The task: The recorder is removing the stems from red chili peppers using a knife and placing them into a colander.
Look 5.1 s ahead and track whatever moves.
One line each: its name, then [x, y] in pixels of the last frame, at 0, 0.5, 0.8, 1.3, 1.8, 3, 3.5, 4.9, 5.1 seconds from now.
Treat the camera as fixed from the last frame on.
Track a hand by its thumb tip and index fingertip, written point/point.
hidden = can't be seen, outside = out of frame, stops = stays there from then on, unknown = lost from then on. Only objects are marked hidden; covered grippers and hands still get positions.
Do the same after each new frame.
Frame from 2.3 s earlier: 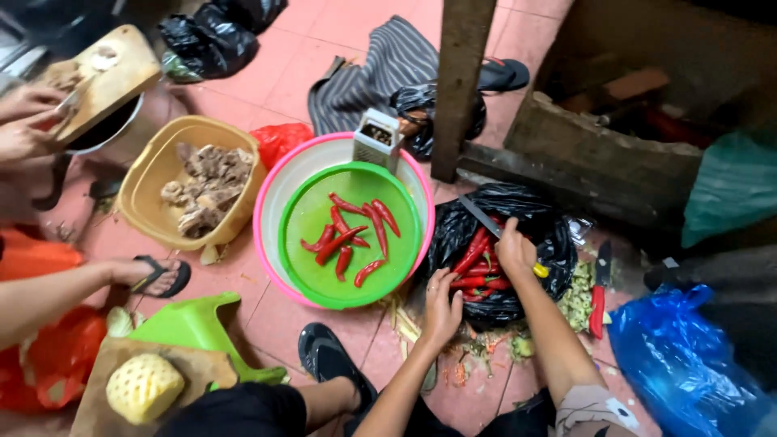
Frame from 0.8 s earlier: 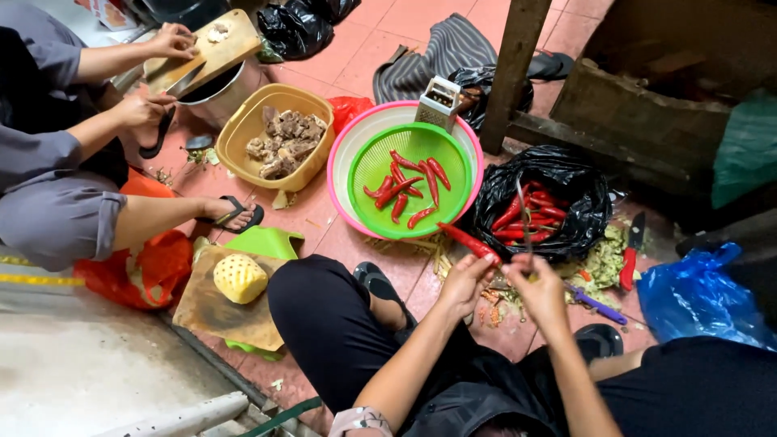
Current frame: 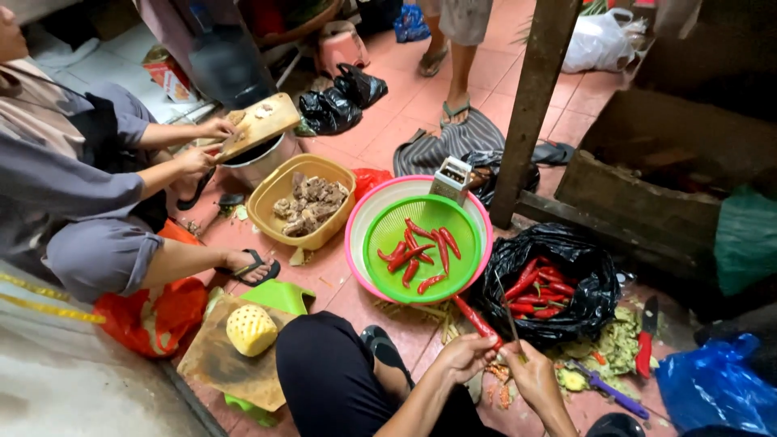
yellow-handled knife: [511, 322] [525, 317] [537, 324] [528, 318] [517, 334] [503, 347] [506, 355] stops
long red chili pepper: [478, 322] [484, 314] [503, 329] [468, 304] [460, 297] [432, 274] [439, 277] [450, 286] [452, 288]
left hand: [492, 341]/[492, 343] [501, 336]/[503, 331] [510, 340]/[508, 328] [484, 319]/[486, 320] [474, 320]/[474, 318] [440, 282]/[439, 284] [450, 293]/[452, 288] [457, 306]/[463, 304] [459, 307]/[464, 304]
right hand: [505, 354]/[505, 354] [511, 345]/[511, 346] [517, 346]/[512, 348] [519, 348]/[515, 349] [526, 360]/[526, 359] [499, 354]/[519, 327] [502, 362]/[528, 334] stops

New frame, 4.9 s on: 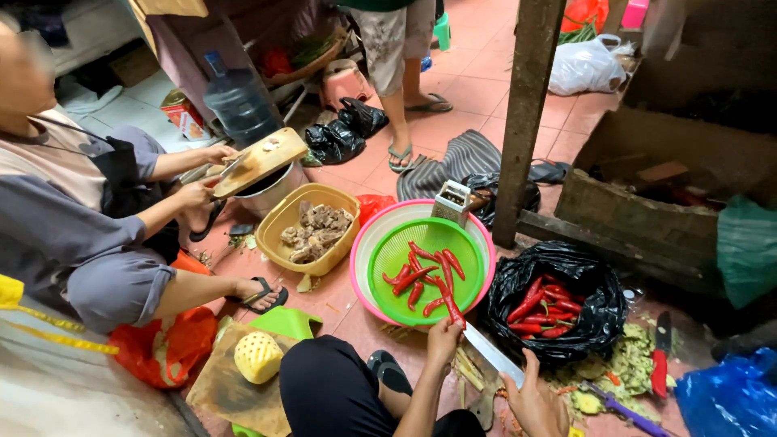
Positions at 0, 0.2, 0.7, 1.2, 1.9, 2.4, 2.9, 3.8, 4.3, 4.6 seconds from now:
yellow-handled knife: [510, 371] [512, 371] [514, 378] [518, 375] [530, 371] [513, 370] [507, 368] [510, 374] [502, 382] [515, 371]
long red chili pepper: [452, 305] [453, 307] [462, 323] [471, 318] [488, 338] [491, 337] [491, 337] [494, 345] [481, 367] [485, 358]
left hand: [459, 325]/[465, 322] [462, 325]/[467, 323] [473, 347]/[471, 334] [471, 337]/[468, 323] [487, 358]/[491, 352] [491, 359]/[492, 356] [497, 362]/[491, 351] [488, 363]/[490, 362] [478, 347]/[474, 349] [480, 348]/[479, 345]
right hand: [505, 377]/[531, 351] [507, 377]/[531, 353] [513, 387]/[534, 365] [507, 376]/[530, 355] [537, 362]/[528, 359] [527, 356]/[507, 393] [513, 361]/[507, 352] [519, 362]/[508, 364] [507, 371]/[498, 384] [521, 350]/[515, 387]

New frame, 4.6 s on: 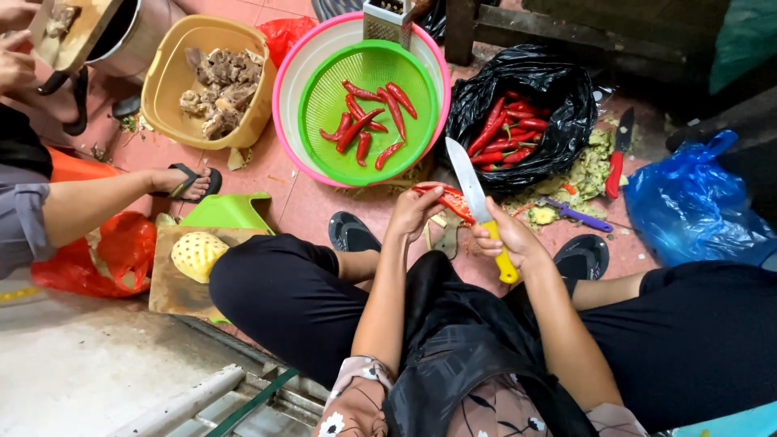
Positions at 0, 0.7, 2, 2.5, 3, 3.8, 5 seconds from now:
yellow-handled knife: [481, 210] [456, 201] [464, 188] [460, 199] [463, 197] [473, 190] [460, 202]
left hand: [443, 189]/[442, 185] [437, 174]/[442, 178] [450, 187]/[457, 190] [436, 181]/[447, 189] [436, 184]/[444, 193] [435, 185]/[442, 185] [440, 181]/[451, 188]
right hand: [488, 187]/[482, 225] [467, 217]/[462, 192] [483, 204]/[470, 191] [471, 212]/[470, 187] [473, 206]/[467, 194] [478, 198]/[474, 186] [464, 214]/[460, 188]

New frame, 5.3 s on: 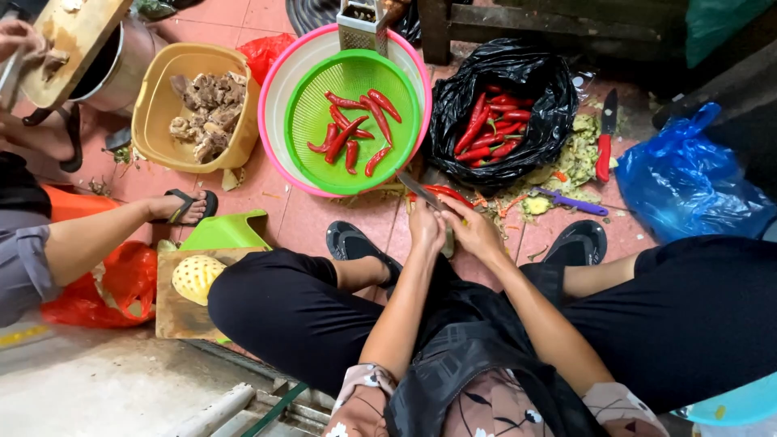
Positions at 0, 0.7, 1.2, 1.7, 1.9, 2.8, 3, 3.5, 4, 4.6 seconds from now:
yellow-handled knife: [439, 205] [534, 198] [598, 173] [578, 168] [578, 165] [516, 154] [507, 170] [547, 194] [499, 209] [487, 210]
long red chili pepper: [447, 194] [365, 134] [375, 148] stops
plump red chili pepper: hidden hidden hidden hidden hidden [449, 168] [436, 167] [478, 190] [450, 206] [451, 215]
left hand: [421, 191]/[429, 197] [354, 133]/[343, 136] [480, 127]/[474, 120] [521, 135]/[525, 130] [520, 132]/[517, 129] [454, 168]/[448, 168] [448, 177]/[445, 169] [482, 203]/[491, 202] [465, 213]/[452, 204] [465, 220]/[454, 212]
right hand: [447, 218]/[442, 201] [518, 206]/[514, 230] [552, 176]/[546, 175] [542, 176]/[534, 171] [542, 173]/[533, 168] [463, 180]/[471, 170] [471, 177]/[474, 182] [517, 200]/[513, 205] [494, 235]/[508, 201] [485, 233]/[490, 206]

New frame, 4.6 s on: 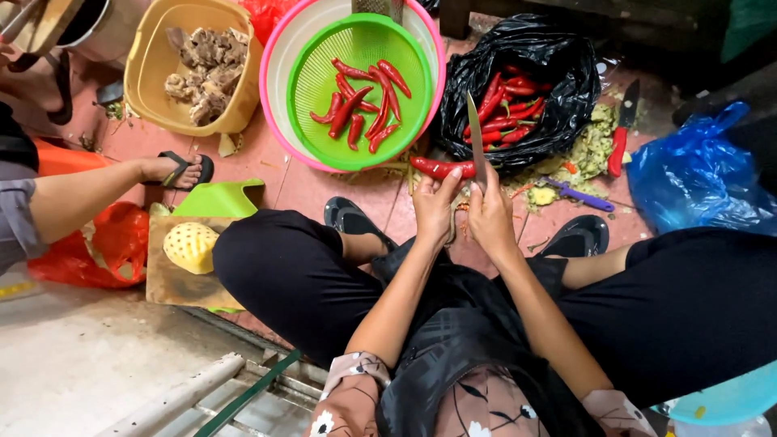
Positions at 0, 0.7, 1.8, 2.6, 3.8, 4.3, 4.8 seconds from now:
yellow-handled knife: [478, 164] [485, 164] [487, 173] [483, 172] [486, 185] [478, 189] [502, 183]
plump red chili pepper: [442, 169] [456, 171] [430, 162] [466, 182] [446, 180] [441, 179] [431, 172]
left hand: [456, 176]/[446, 169] [468, 177]/[456, 168] [430, 162]/[432, 158] [478, 200]/[460, 180] [455, 181]/[443, 181] [448, 177]/[439, 182] [442, 167]/[434, 172]
right hand: [474, 188]/[481, 160] [476, 185]/[475, 170] [474, 189]/[486, 168] [483, 192]/[491, 167] [477, 208]/[492, 184] [475, 211]/[480, 197] [490, 197]/[504, 172]

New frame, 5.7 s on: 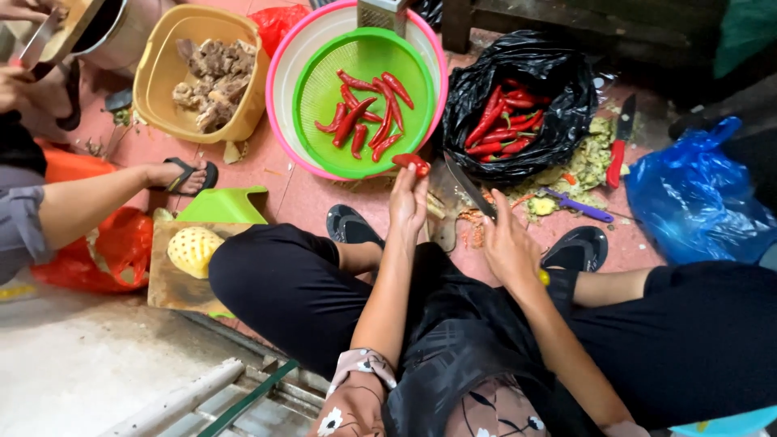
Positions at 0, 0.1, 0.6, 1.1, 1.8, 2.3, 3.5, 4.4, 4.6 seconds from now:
yellow-handled knife: [488, 210] [492, 221] [485, 220] [500, 211] [507, 204] [487, 205] [473, 192] [490, 212] [480, 216]
plump red chili pepper: [412, 163] [401, 160] [406, 160] [439, 168] [461, 181] [457, 177] [469, 175] [465, 191] [457, 201]
left hand: [411, 167]/[411, 161] [402, 164]/[401, 159] [415, 164]/[409, 157] [442, 182]/[438, 168] [455, 196]/[452, 188] [459, 184]/[460, 180] [470, 190]/[474, 182] [456, 190]/[462, 195] [457, 182]/[456, 187]
right hand: [487, 222]/[493, 191] [481, 228]/[496, 192] [474, 228]/[496, 192] [489, 214]/[512, 183] [499, 202]/[522, 187] [499, 188]/[484, 228] [481, 199]/[477, 191] [501, 190]/[495, 228] [487, 205]/[477, 220]

